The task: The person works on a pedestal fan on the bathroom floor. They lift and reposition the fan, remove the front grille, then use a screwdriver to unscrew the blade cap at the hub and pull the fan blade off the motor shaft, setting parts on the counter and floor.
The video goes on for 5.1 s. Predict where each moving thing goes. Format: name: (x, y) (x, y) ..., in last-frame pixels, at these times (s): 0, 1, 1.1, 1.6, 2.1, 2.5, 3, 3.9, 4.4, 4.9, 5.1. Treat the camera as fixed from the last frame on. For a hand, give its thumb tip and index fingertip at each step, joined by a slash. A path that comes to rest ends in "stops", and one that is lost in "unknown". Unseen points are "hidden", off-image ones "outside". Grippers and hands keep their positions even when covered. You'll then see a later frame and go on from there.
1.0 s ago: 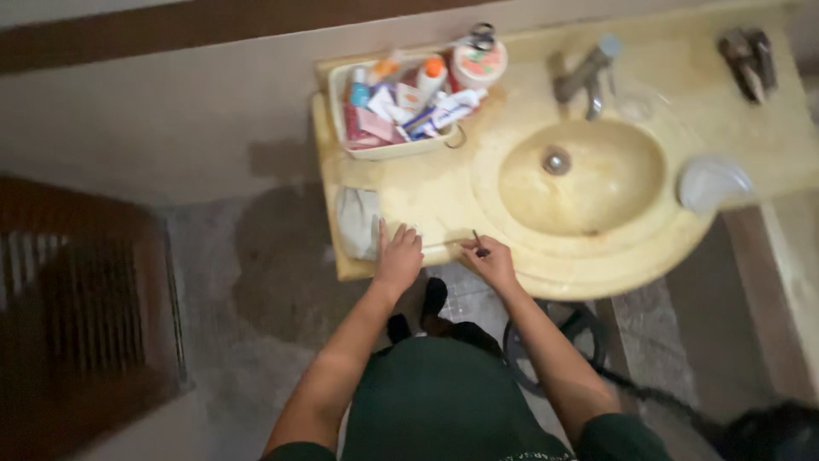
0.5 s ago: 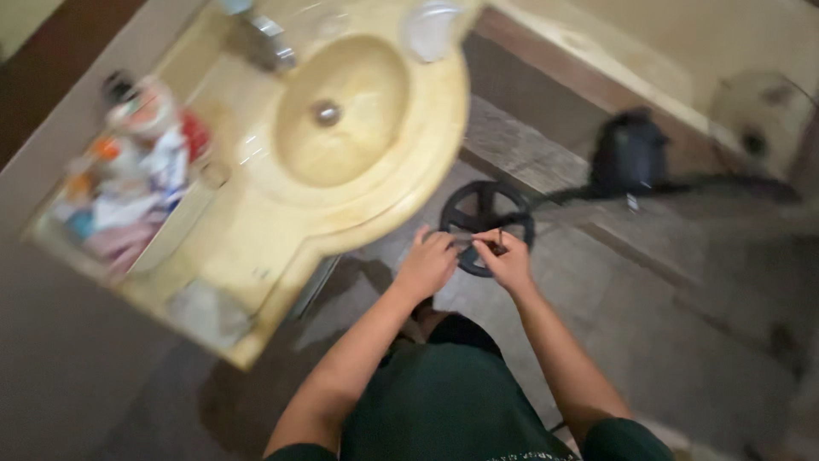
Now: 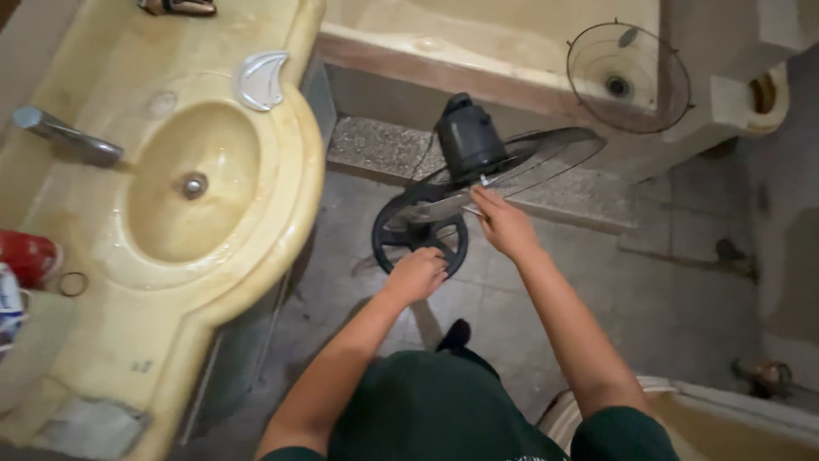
yellow-handled screwdriver: (477, 213) (520, 201) (520, 208) (519, 215) (522, 211) (524, 207) (515, 200) (512, 210) stops
left hand: (445, 277)/(446, 268) (483, 180)/(476, 172) (484, 180)/(478, 174) (489, 185)/(495, 171) (490, 185)/(495, 170) (491, 185)/(498, 170) (488, 189)/(499, 168) (494, 181)/(503, 165) (490, 184)/(497, 168) stops
right hand: (480, 214)/(470, 190) (512, 205)/(514, 196) (507, 214)/(509, 210) (510, 218)/(510, 195) (513, 209)/(512, 190) (516, 205)/(511, 187) (516, 193)/(504, 179) (512, 199)/(500, 207) (510, 202)/(508, 209) (515, 201)/(508, 207) (517, 205)/(505, 211)

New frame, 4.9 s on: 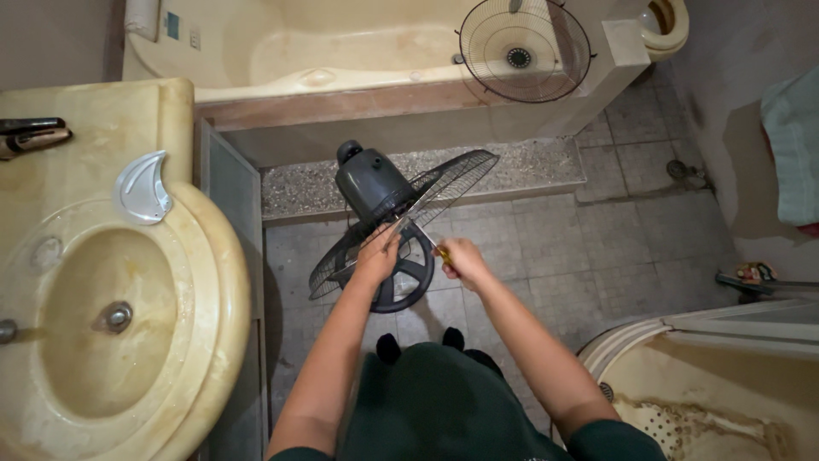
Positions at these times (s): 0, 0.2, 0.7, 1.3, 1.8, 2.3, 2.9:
right hand: (433, 240)/(429, 247) (436, 245)/(426, 254) (427, 245)/(441, 242) (433, 244)/(429, 246) (432, 244)/(443, 239) (434, 242)/(437, 245) (442, 247)/(447, 235)

